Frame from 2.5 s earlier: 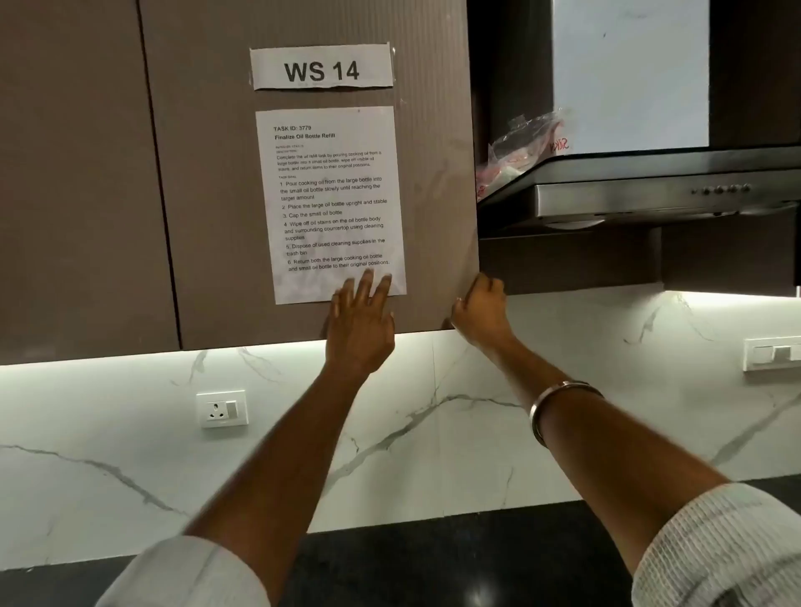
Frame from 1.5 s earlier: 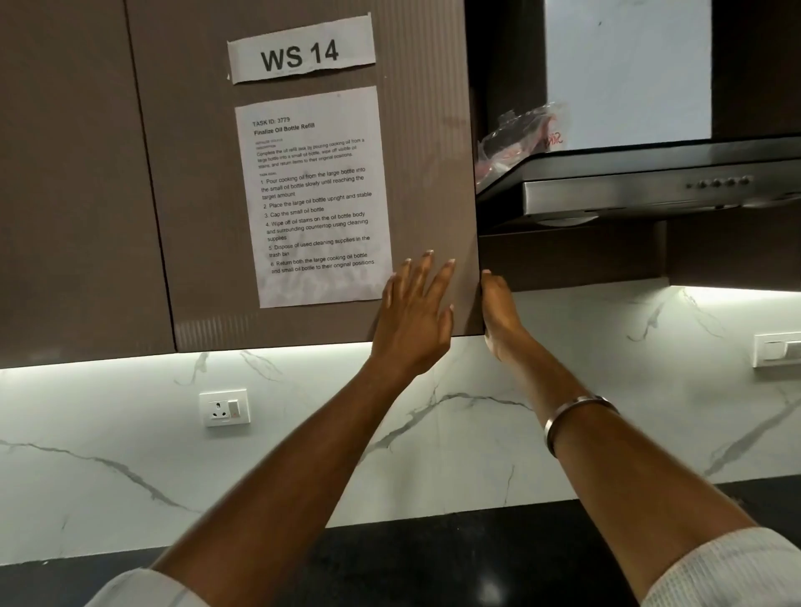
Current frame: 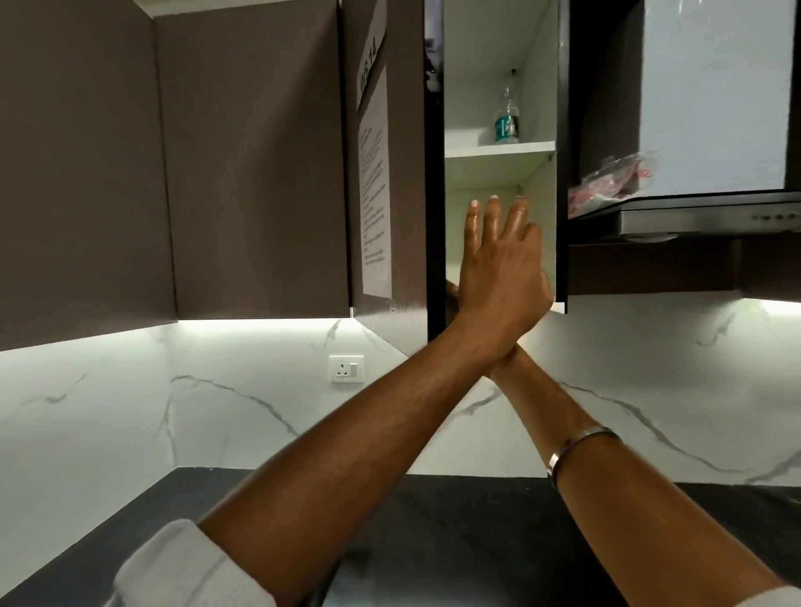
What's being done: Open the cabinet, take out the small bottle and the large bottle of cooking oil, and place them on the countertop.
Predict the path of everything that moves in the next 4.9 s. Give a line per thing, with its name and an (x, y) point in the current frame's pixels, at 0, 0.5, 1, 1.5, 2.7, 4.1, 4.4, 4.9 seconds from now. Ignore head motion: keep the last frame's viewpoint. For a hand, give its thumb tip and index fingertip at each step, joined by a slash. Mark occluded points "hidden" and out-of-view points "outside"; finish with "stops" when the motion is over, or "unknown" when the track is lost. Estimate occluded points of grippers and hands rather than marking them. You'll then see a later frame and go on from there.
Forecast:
small glass oil bottle: hidden (495, 273) (495, 273) (495, 273) (489, 274) (505, 272) (509, 295) (505, 363)
black dispenser cap: hidden (495, 253) (495, 253) (495, 253) (491, 254) (504, 246) (508, 267) (504, 335)
left hand: (538, 263)/(538, 224) (468, 271)/(468, 237) (451, 275)/(442, 252) (477, 279)/(465, 267) (472, 263)/(470, 275) (482, 270)/(501, 286) (479, 292)/(500, 309) (480, 356)/(497, 375)

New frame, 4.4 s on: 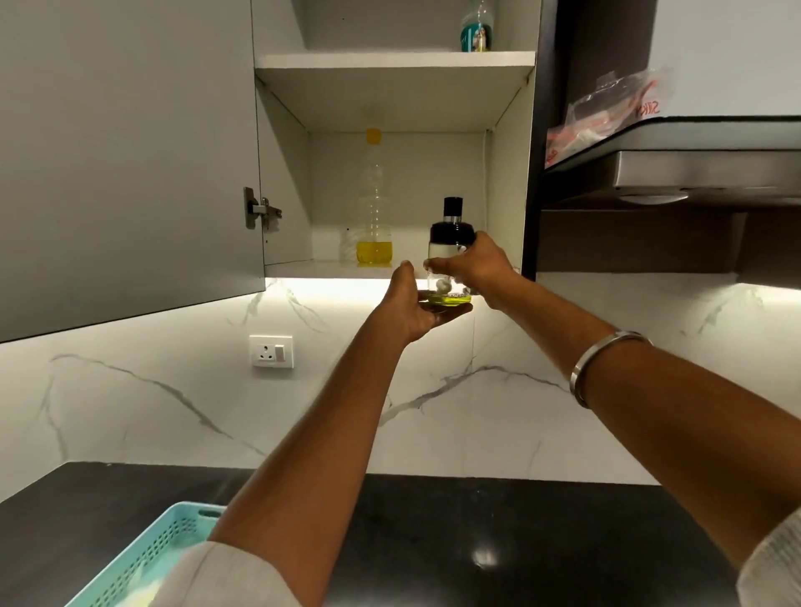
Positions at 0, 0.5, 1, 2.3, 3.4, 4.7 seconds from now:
small glass oil bottle: (451, 268) (439, 365) (428, 455) (434, 588) (431, 597) (431, 597)
black dispenser cap: (452, 225) (440, 324) (429, 416) (438, 563) stops
left hand: (413, 262)/(443, 287) (410, 351)/(434, 375) (406, 436)/(430, 460) (418, 606)/(426, 588) (410, 498)/(410, 467) (356, 216)/(346, 210)
right hand: (423, 263)/(453, 241) (416, 357)/(448, 331) (405, 448)/(436, 422) (416, 594)/(440, 560) (439, 471)/(449, 452) (366, 201)/(379, 187)

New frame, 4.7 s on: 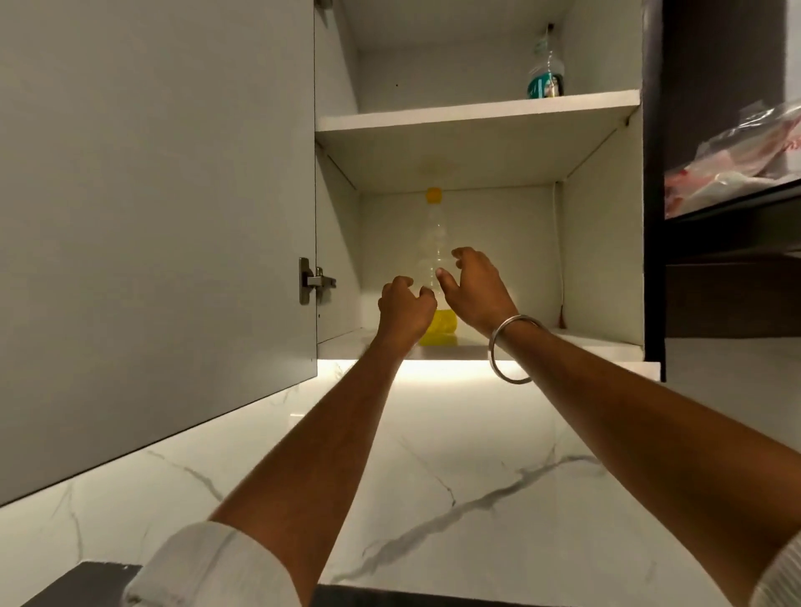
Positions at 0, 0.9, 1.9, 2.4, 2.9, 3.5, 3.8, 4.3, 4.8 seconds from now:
large plastic oil bottle: (437, 270) (439, 272) (452, 239) (467, 253) (444, 338) (435, 501) (436, 574) outside outside
small yellow bottle cap: (433, 193) (433, 193) (449, 137) (472, 117) (444, 201) (430, 390) (429, 465) (416, 575) outside
left hand: (425, 286)/(411, 278) (417, 289)/(416, 301) (432, 284)/(436, 300) (451, 315)/(462, 334) (430, 424)/(449, 438) (413, 595)/(434, 606) outside outside outside
right hand: (439, 268)/(452, 251) (417, 259)/(454, 257) (425, 246)/(465, 224) (444, 263)/(491, 231) (418, 372)/(471, 330) (403, 559)/(457, 499) outside/(453, 567) outside outside

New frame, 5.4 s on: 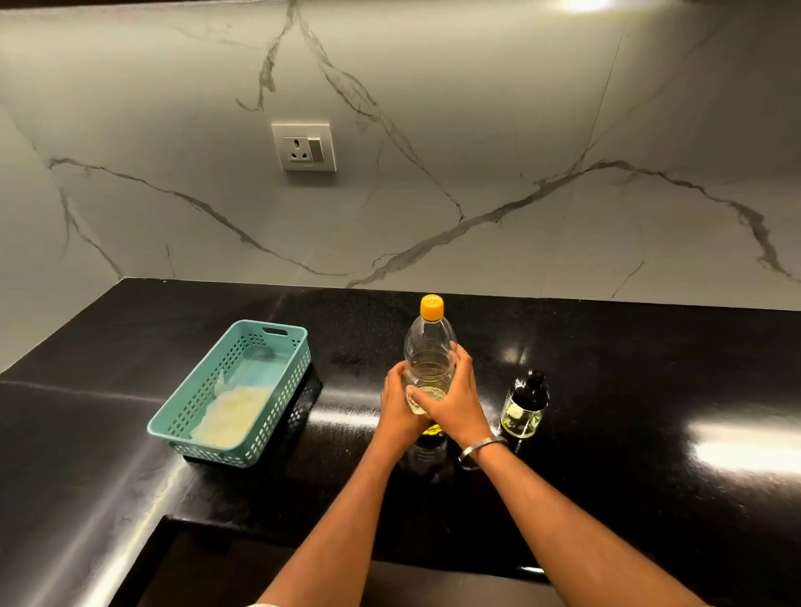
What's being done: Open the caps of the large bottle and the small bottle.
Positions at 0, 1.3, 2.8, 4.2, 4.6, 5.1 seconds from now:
small yellow bottle cap: (432, 302) (430, 303) hidden (449, 379) stops
left hand: (448, 409)/(416, 364) (452, 379)/(423, 351) (448, 383)/(424, 352) (508, 454)/(497, 440) (550, 425)/(511, 388) (550, 426)/(524, 391)
right hand: (408, 388)/(447, 344) (427, 310)/(425, 284) (450, 325)/(453, 330) (486, 362)/(496, 360) (521, 407)/(522, 376) (552, 393)/(527, 371)

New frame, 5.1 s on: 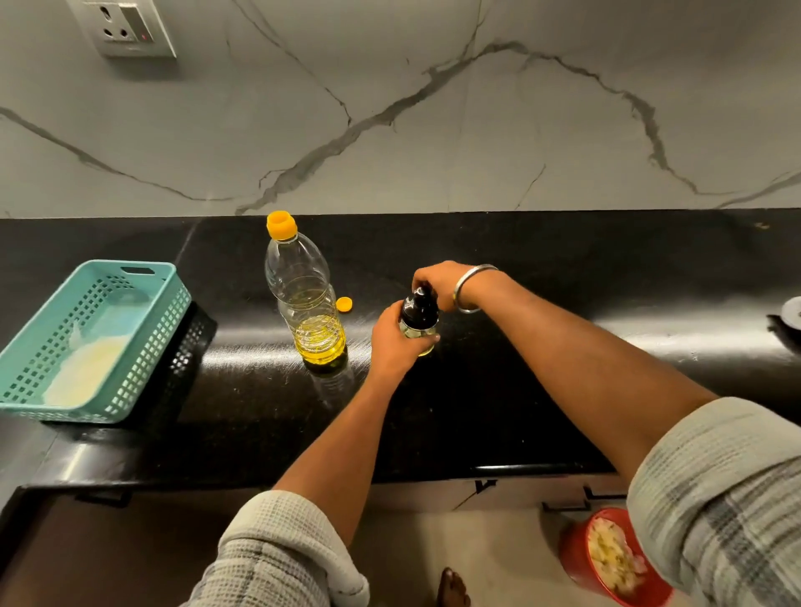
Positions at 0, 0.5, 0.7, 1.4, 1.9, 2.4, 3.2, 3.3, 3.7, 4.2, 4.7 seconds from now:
black dispenser cap: (421, 308) (412, 308) (413, 311) (411, 306) (412, 306) (411, 308) (447, 287) (442, 292) stops
left hand: (438, 339)/(415, 308) (438, 336)/(418, 310) (438, 337)/(413, 313) (438, 336)/(413, 306) (436, 337)/(417, 312) (437, 337)/(415, 310) (437, 335)/(413, 304) (437, 334)/(414, 303) (438, 337)/(416, 304) (363, 342)/(364, 329) (308, 345)/(284, 357)
right hand: (438, 307)/(416, 287) (410, 330)/(404, 299) (431, 329)/(398, 310) (406, 327)/(398, 295) (412, 326)/(400, 296) (418, 329)/(397, 300) (444, 309)/(439, 279) (441, 315)/(435, 283) (434, 317)/(430, 286) (446, 282)/(435, 275) (451, 331)/(433, 305)

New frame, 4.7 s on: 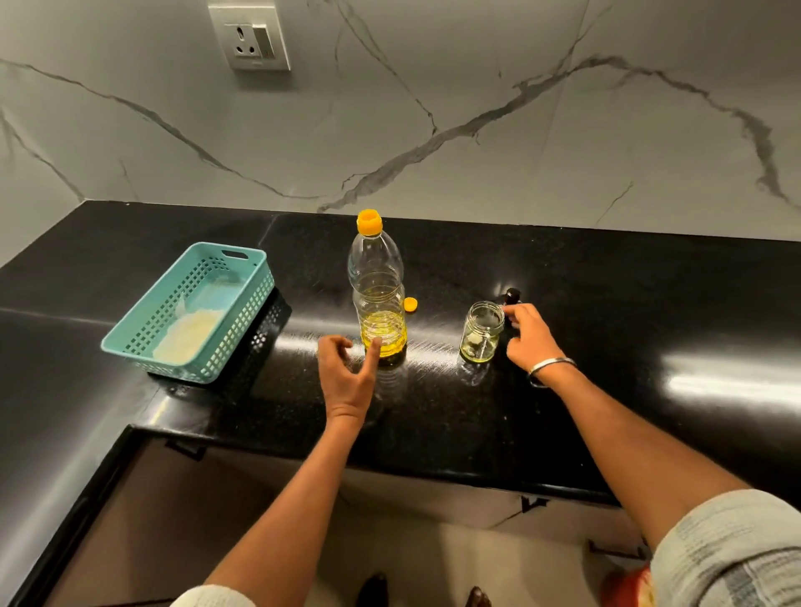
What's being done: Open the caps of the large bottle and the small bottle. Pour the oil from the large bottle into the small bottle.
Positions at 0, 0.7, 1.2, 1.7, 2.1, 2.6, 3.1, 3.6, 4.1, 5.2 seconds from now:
small glass oil bottle: (482, 332) (476, 330) (462, 332) (462, 334) (465, 334) stops
large plastic oil bottle: (378, 288) (377, 290) (378, 290) (389, 289) (379, 296) (371, 306) (372, 299) (374, 292) (373, 288) (375, 283)
left hand: (379, 337)/(355, 345) (404, 295)/(368, 268) (402, 291)/(374, 269) (414, 298)/(389, 264) (403, 313)/(389, 267) (392, 328)/(393, 282) (387, 329)/(396, 283) (383, 325)/(398, 280) (381, 324)/(399, 278) (373, 317)/(401, 276)
right hand: (515, 342)/(499, 315) (458, 347)/(482, 320) (444, 347)/(469, 322) (444, 348)/(469, 325) (447, 349)/(471, 325) stops

